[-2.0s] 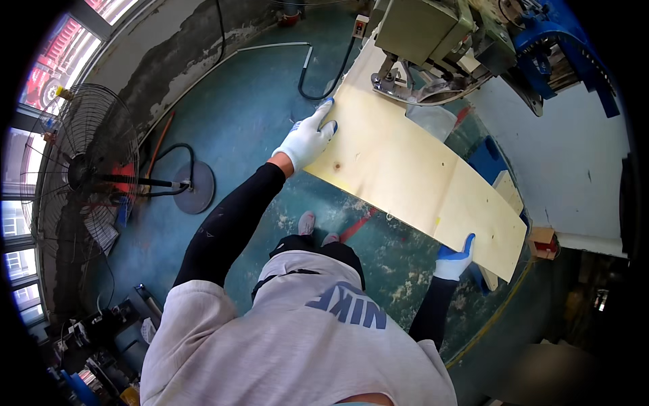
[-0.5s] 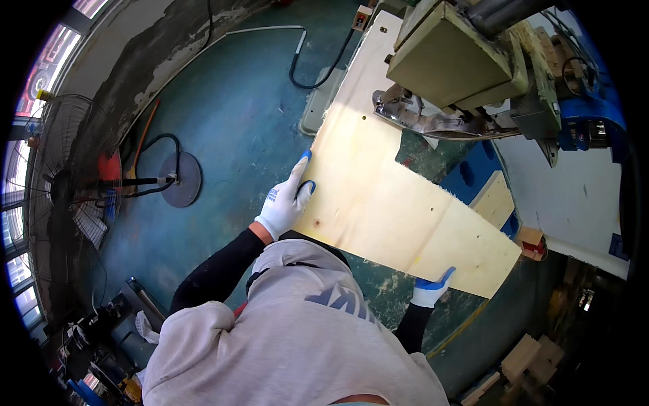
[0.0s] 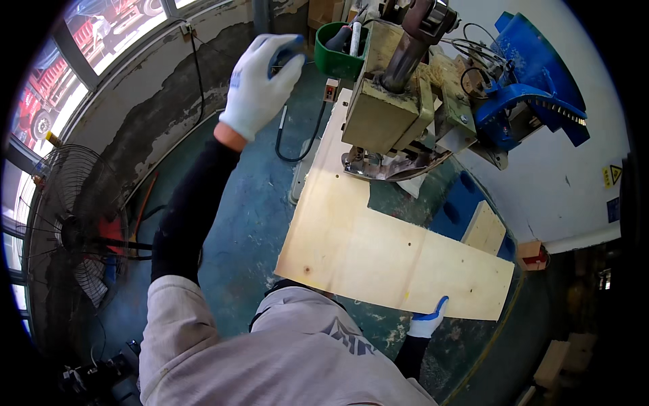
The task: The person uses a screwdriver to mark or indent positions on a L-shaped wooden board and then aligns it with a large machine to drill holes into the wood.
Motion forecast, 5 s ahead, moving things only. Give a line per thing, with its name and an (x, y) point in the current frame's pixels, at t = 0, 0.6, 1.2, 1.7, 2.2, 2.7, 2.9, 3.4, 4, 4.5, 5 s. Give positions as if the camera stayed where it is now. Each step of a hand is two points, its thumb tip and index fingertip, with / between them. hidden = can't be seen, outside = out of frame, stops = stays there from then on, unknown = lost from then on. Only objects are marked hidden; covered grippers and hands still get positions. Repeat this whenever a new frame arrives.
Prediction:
L-shaped plywood board: (363, 254) (362, 250) (357, 256) (355, 254) (354, 254) (355, 251) (355, 253) (352, 255) (350, 266) (355, 263) (347, 273)
red and black screwdriver: (341, 36) (314, 98) (289, 165) (326, 165) (331, 164) (333, 157) (330, 157) (328, 166) (308, 172) (399, 244) (411, 258)
left hand: (297, 58)/(297, 41) outside/(314, 2) (277, 159)/(273, 133) (314, 160)/(310, 134) (328, 160)/(328, 133) (336, 155)/(324, 129) (329, 150)/(322, 122) (332, 172)/(327, 145) (299, 165)/(287, 137) (393, 246)/(399, 218) (410, 262)/(426, 248)
right hand: (448, 299)/(439, 284) (442, 303)/(436, 290) (440, 304)/(433, 290) (437, 306)/(431, 292) (438, 306)/(431, 291) (439, 302)/(433, 288) (440, 304)/(432, 289) (433, 309)/(428, 295) stops

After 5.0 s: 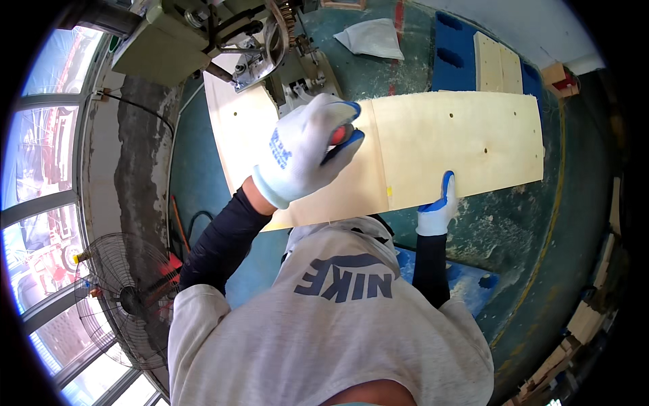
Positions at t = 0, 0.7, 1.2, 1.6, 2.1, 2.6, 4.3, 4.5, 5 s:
L-shaped plywood board: (337, 178) (329, 164) (333, 163) (335, 169) (330, 171) (328, 165) (312, 130) (309, 132) (341, 161)
red and black screwdriver: (345, 133) (311, 112) (363, 115) (454, 105) (451, 112) (475, 91) (416, 77) (423, 76) (417, 65)
left hand: (353, 138)/(349, 110) (314, 117)/(292, 72) (364, 128)/(351, 87) (449, 113)/(462, 78) (453, 127)/(456, 102) (476, 97)/(476, 45) (421, 86)/(406, 70) (428, 83)/(414, 69) (422, 64)/(410, 45)
right hand: (455, 176)/(450, 162) (450, 175)/(448, 160) (443, 175)/(446, 162) (435, 176)/(444, 166) (429, 178)/(434, 166) (428, 180)/(432, 169) (512, 170)/(498, 154) (516, 167)/(503, 151) (507, 170)/(493, 156)

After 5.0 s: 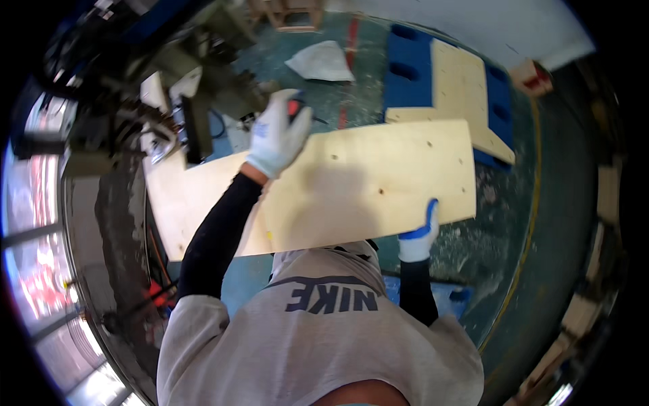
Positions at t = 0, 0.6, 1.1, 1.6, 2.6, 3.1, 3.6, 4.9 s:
L-shaped plywood board: (253, 208) (265, 202) (255, 213) (259, 191) (273, 206) (282, 196) (279, 209) (282, 202)
red and black screwdriver: (302, 113) (445, 124) (451, 144) (487, 112) (495, 149) (524, 142) (525, 182) (498, 187)
left hand: (307, 111)/(294, 92) (432, 113)/(446, 80) (450, 157)/(462, 141) (487, 118)/(505, 87) (493, 159)/(502, 142) (523, 141)/(537, 125) (518, 195)/(536, 178) (491, 190)/(506, 181)
right hand: (436, 203)/(423, 188) (429, 201)/(428, 183) (431, 195)/(432, 177) (429, 192)/(428, 177) (424, 188)/(424, 173) (425, 184)/(425, 171) stops

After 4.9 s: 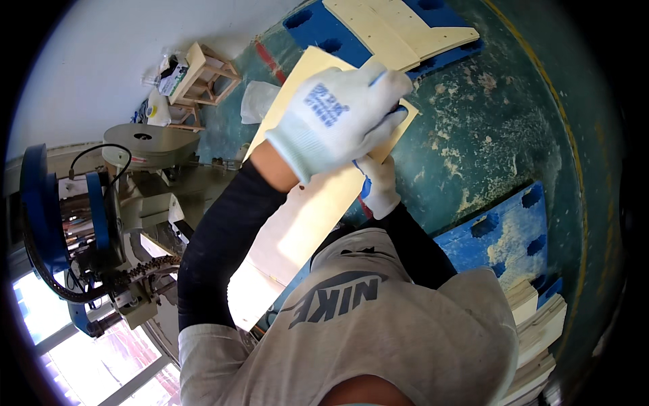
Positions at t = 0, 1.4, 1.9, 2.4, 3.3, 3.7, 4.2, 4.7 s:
L-shaped plywood board: (247, 272) (242, 279) (243, 278) (240, 283) (253, 281) (264, 266) (272, 251) (292, 247)
red and black screwdriver: (396, 105) (330, 87) (247, 135) (275, 112) (193, 141) (222, 273) (208, 307) (200, 310)
left hand: (393, 116)/(396, 90) (341, 96)/(341, 64) (237, 137)/(220, 113) (287, 118)/(279, 91) (205, 137)/(177, 120) (215, 289)/(208, 285) (202, 325)/(196, 320) (205, 315)/(189, 316)
right hand: (356, 153)/(352, 141) (363, 161)/(359, 148) (369, 163)/(364, 147) (371, 163)/(365, 141) (370, 155)/(362, 141) (373, 125)/(354, 123) (389, 130)/(364, 123) (415, 162)/(403, 144)

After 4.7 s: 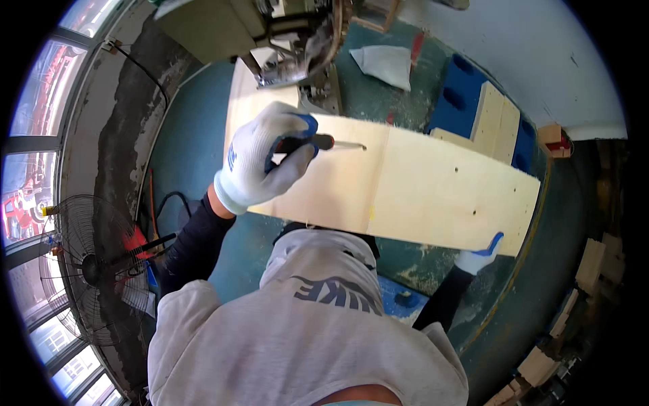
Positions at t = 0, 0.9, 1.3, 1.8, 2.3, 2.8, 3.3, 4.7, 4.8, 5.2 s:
L-shaped plywood board: (337, 178) (336, 158) (338, 160) (314, 180) (264, 154) (260, 138) (264, 116) (264, 106) (261, 112) (262, 113)
red and black screwdriver: (320, 142) outside outside outside hidden hidden hidden hidden hidden hidden
left hand: (303, 152)/(302, 129) outside (210, 127)/(207, 122) (222, 180)/(228, 180) (172, 167)/(183, 168) (168, 149)/(178, 149) (179, 126)/(185, 129) (183, 118)/(189, 123) (181, 126)/(187, 130) (180, 128)/(186, 132)
right hand: (499, 240)/(496, 225) (499, 235)/(495, 218) (500, 228)/(496, 212) (468, 229)/(464, 206) (373, 180)/(365, 167) (368, 164)/(365, 152) (369, 142)/(363, 133) (376, 124)/(373, 116) (373, 128)/(371, 120) (372, 137)/(368, 129)

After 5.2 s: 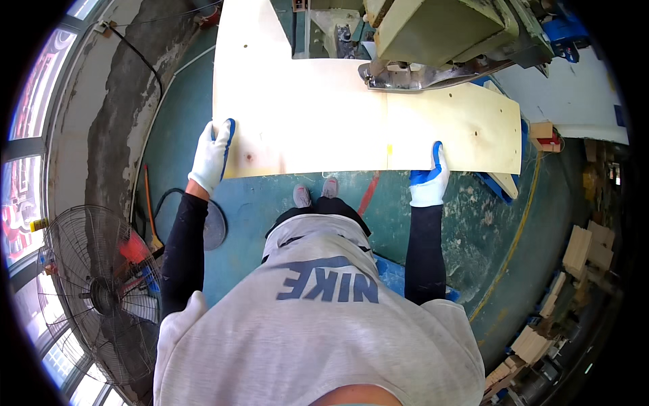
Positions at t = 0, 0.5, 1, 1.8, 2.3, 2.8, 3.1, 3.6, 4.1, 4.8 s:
L-shaped plywood board: (340, 114) (340, 116) (342, 120) (259, 150) (259, 141) (261, 135) (261, 136) (260, 138) (256, 146) (259, 147)
left hand: (231, 124)/(232, 129) (231, 123)/(232, 129) (230, 128)/(231, 130) (163, 186)/(169, 187) (160, 168)/(167, 178) (161, 168)/(169, 176) (163, 171)/(170, 181) (164, 168)/(171, 174) (164, 178)/(170, 181) (170, 180)/(177, 184)
right hand: (440, 145)/(432, 136) (440, 148)/(433, 139) (459, 147)/(447, 133) (400, 150)/(386, 140) (396, 148)/(383, 140) (398, 137)/(383, 127) (398, 140)/(385, 131) (398, 142)/(384, 133) (392, 151)/(380, 142) (504, 110)/(464, 67)

